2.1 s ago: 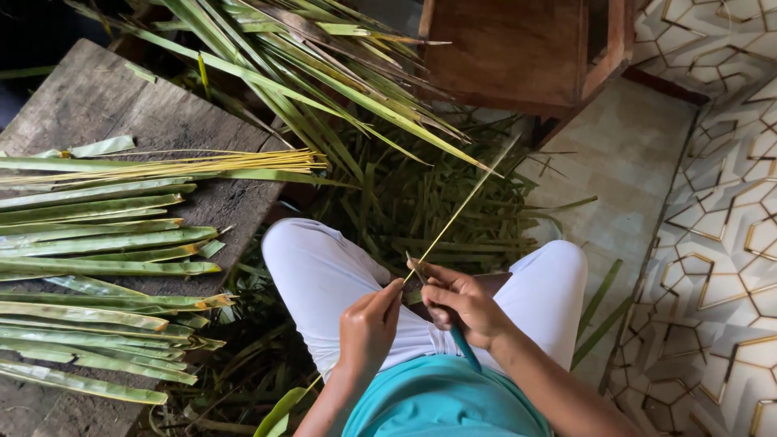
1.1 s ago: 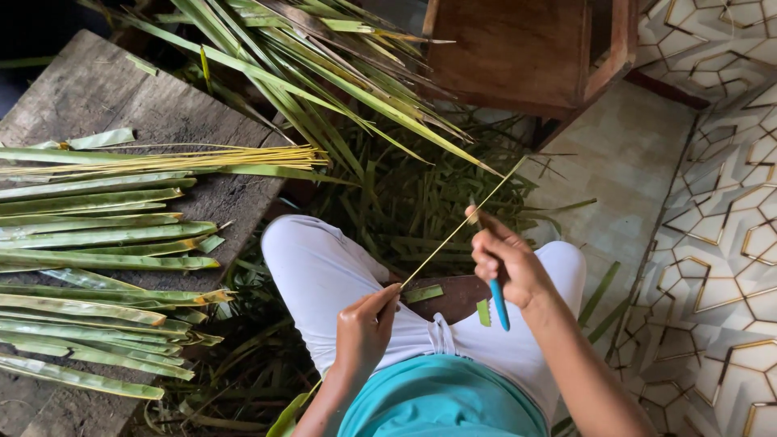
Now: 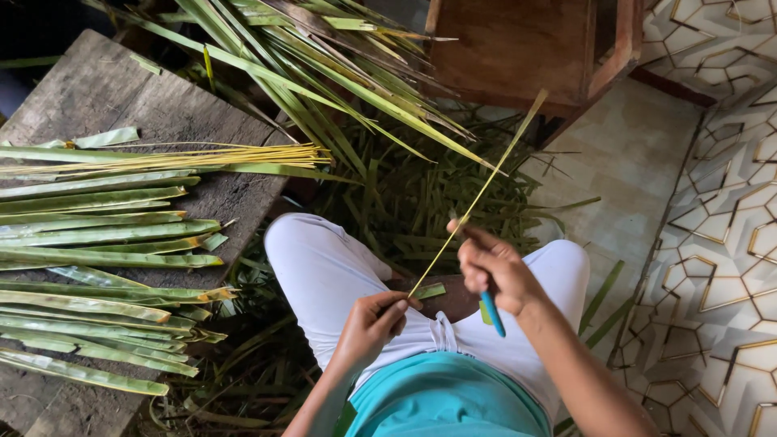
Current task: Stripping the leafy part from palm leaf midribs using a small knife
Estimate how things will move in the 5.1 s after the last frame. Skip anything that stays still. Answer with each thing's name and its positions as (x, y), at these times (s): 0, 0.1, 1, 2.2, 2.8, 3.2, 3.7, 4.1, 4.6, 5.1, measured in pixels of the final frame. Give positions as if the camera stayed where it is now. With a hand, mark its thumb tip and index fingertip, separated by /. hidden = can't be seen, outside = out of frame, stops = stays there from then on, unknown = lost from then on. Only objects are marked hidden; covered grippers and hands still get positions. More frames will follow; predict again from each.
small knife with blue handle: (481, 284) (492, 265) (479, 294) (474, 301) (465, 302) (500, 256) (478, 284) (455, 315) (476, 294) (490, 264)
thin palm leaf midrib: (459, 226) (462, 219) (458, 212) (468, 215) (457, 223) (468, 214) (465, 207) (480, 203) (476, 204) (471, 208)
left hand: (405, 304)/(419, 309) (401, 306)/(416, 309) (400, 301)/(418, 308) (401, 301)/(413, 288) (401, 301)/(411, 289) (392, 310)/(400, 297) (390, 309)/(398, 295) (398, 299)/(404, 282) (395, 304)/(404, 296) (396, 302)/(404, 295)
right hand: (469, 249)/(452, 227) (485, 226)/(472, 204) (459, 266)/(440, 235) (457, 272)/(435, 251) (445, 277)/(424, 255) (491, 225)/(473, 204) (462, 248)/(440, 233) (434, 285)/(413, 263) (458, 262)/(441, 235) (482, 228)/(466, 209)

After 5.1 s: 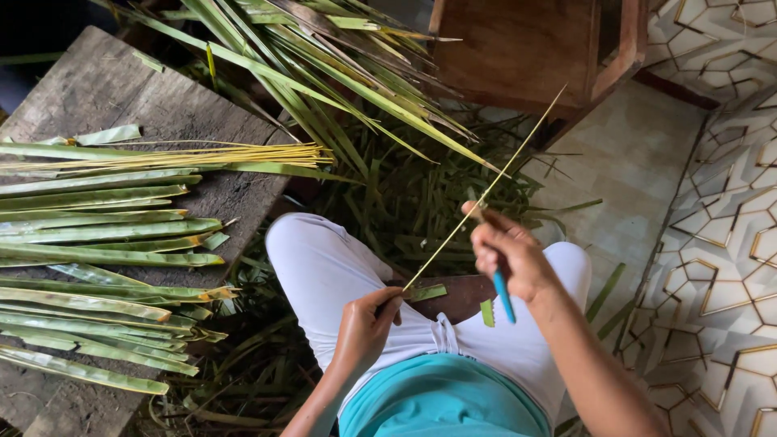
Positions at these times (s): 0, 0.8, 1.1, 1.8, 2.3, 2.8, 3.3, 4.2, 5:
small knife with blue handle: (493, 265) (447, 319) (488, 265) (493, 266) (468, 304) (460, 316) (485, 300) (469, 308) (486, 297)
thin palm leaf midrib: (474, 209) (500, 173) (486, 195) (487, 192) (465, 157) (480, 165) (491, 173) (497, 185) (500, 175)
left hand: (397, 302)/(405, 295) (406, 294)/(414, 306) (401, 301)/(412, 316) (410, 310)/(412, 305) (407, 298)/(423, 294) (410, 302)/(424, 294) (403, 311)/(409, 298) (392, 301)/(399, 275) (403, 310)/(415, 303)
right hand: (485, 229)/(469, 209) (426, 305)/(409, 284) (478, 241)/(461, 219) (482, 238)/(463, 216) (448, 275)/(428, 254) (440, 293)/(420, 270) (467, 264)/(446, 240) (452, 278)/(430, 255) (466, 268)/(444, 247)

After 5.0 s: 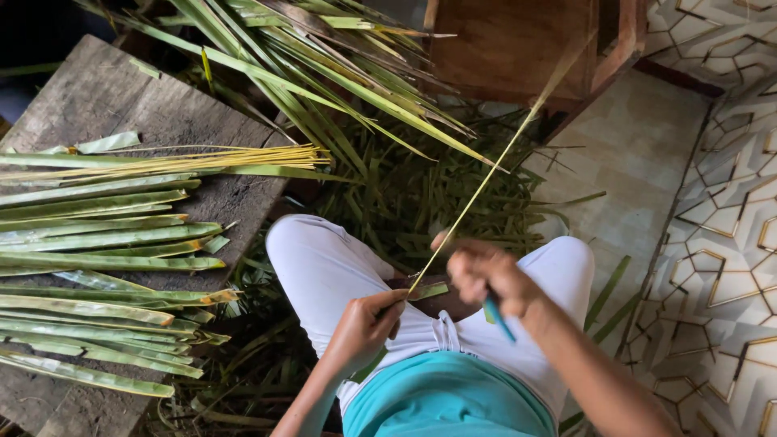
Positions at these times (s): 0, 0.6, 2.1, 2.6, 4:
small knife with blue handle: (483, 293) (489, 277) (445, 305) (465, 305) (462, 313)
thin palm leaf midrib: (494, 169) (500, 180) (542, 147) (513, 152) (512, 156)
left hand: (400, 308)/(412, 301) (391, 299)/(398, 277) (399, 292)/(404, 271) (405, 295)/(415, 269) (401, 298)/(416, 279)
right hand: (462, 264)/(439, 244) (477, 239)/(460, 221) (427, 284)/(412, 257) (443, 278)/(425, 251) (441, 290)/(423, 258)

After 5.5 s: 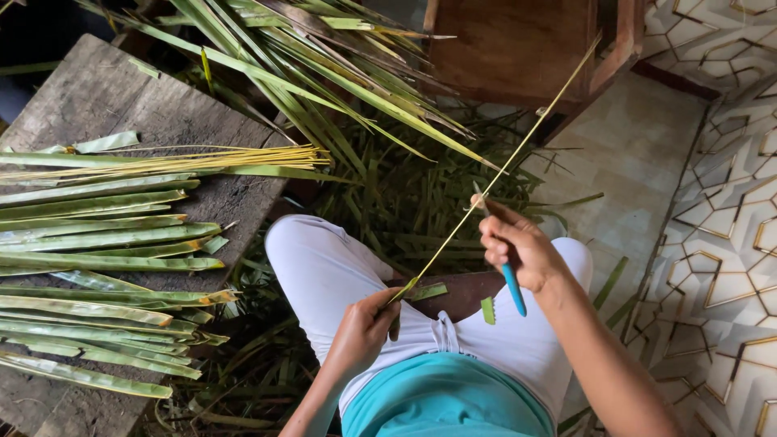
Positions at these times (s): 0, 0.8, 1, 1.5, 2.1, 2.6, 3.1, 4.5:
small knife with blue handle: (503, 257) (469, 302) (491, 280) (529, 247) (566, 216) (456, 316) (496, 293) (491, 235)
thin palm leaf midrib: (499, 174) (525, 157) (511, 174) (496, 201) (440, 155) (345, 255) (367, 276) (414, 279)
left hand: (396, 308)/(408, 296) (389, 311)/(404, 292) (377, 320)/(392, 291) (346, 326)/(364, 311) (351, 305)/(366, 291) (423, 243)/(418, 240) (442, 314)/(448, 304) (409, 293)/(416, 278)
right hand: (491, 223)/(475, 201) (449, 275)/(432, 246) (478, 242)/(457, 226) (521, 204)/(504, 188) (578, 178)/(562, 162) (446, 288)/(433, 264) (488, 259)/(486, 255) (474, 210)/(473, 171)

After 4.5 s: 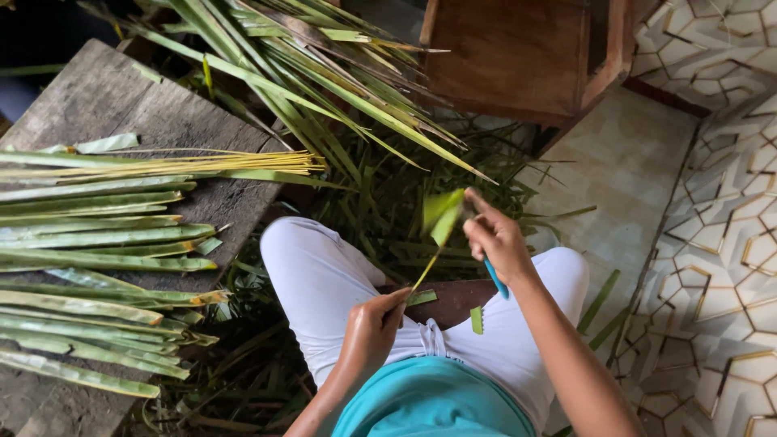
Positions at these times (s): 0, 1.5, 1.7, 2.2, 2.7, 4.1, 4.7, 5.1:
small knife with blue handle: (484, 252) (467, 249) (440, 280) (448, 246) (452, 245) (450, 278) (482, 233) (461, 267)
thin palm leaf midrib: (407, 295) (395, 280) (404, 262) (401, 272) (385, 272) (412, 252) (394, 274) (403, 266)
left hand: (401, 309)/(409, 294) (389, 295)/(397, 284) (398, 278)/(406, 266) (394, 289)/(403, 279) (380, 286)/(392, 277) (403, 271)/(407, 257) (386, 293)/(392, 279) (391, 287)/(396, 263)
right hand: (467, 228)/(468, 189) (457, 223)/(457, 196) (425, 261)/(414, 231) (434, 217)/(423, 202) (441, 213)/(430, 195) (433, 252)/(415, 233) (468, 203)/(454, 183) (447, 238)/(431, 217)

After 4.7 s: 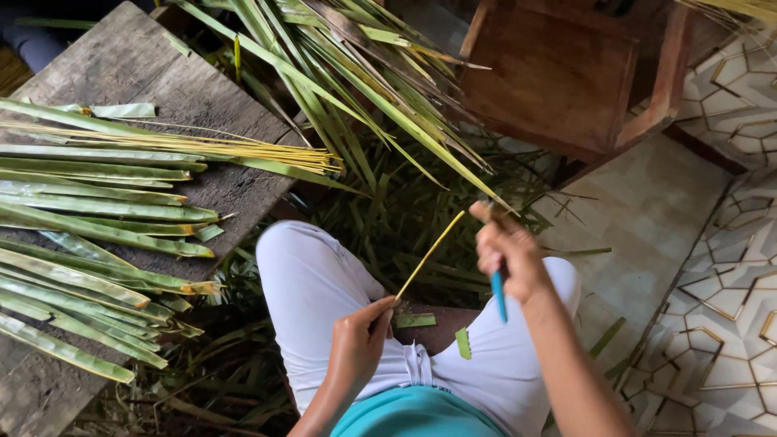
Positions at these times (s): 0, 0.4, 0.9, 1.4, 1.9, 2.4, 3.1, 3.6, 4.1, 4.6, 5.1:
small knife with blue handle: (495, 267) (469, 301) (472, 308) (474, 292) (441, 330) (489, 275) (451, 326) (484, 299) (487, 289) (455, 311) (437, 299)
thin palm leaf midrib: (398, 297) (408, 290) (401, 292) (407, 309) (406, 299) (393, 313) (402, 294) (385, 296) (330, 334) (203, 200) (158, 161)
left hand: (387, 317)/(395, 302) (393, 312)/(402, 288) (387, 312)/(396, 299) (396, 324)/(412, 314) (395, 310)/(413, 306) (382, 328)/(395, 318) (389, 313)/(397, 299) (376, 312)/(384, 300) (353, 322)/(365, 313) (255, 202)/(258, 202) (217, 166)/(218, 165)
right hand: (485, 234)/(474, 210) (459, 268)/(445, 243) (462, 274)/(449, 239) (466, 259)/(451, 235) (426, 312)/(412, 280) (482, 237)/(468, 215) (433, 304)/(411, 278) (471, 270)/(454, 235) (476, 262)/(464, 233) (450, 284)/(437, 268) (428, 273)/(416, 259)

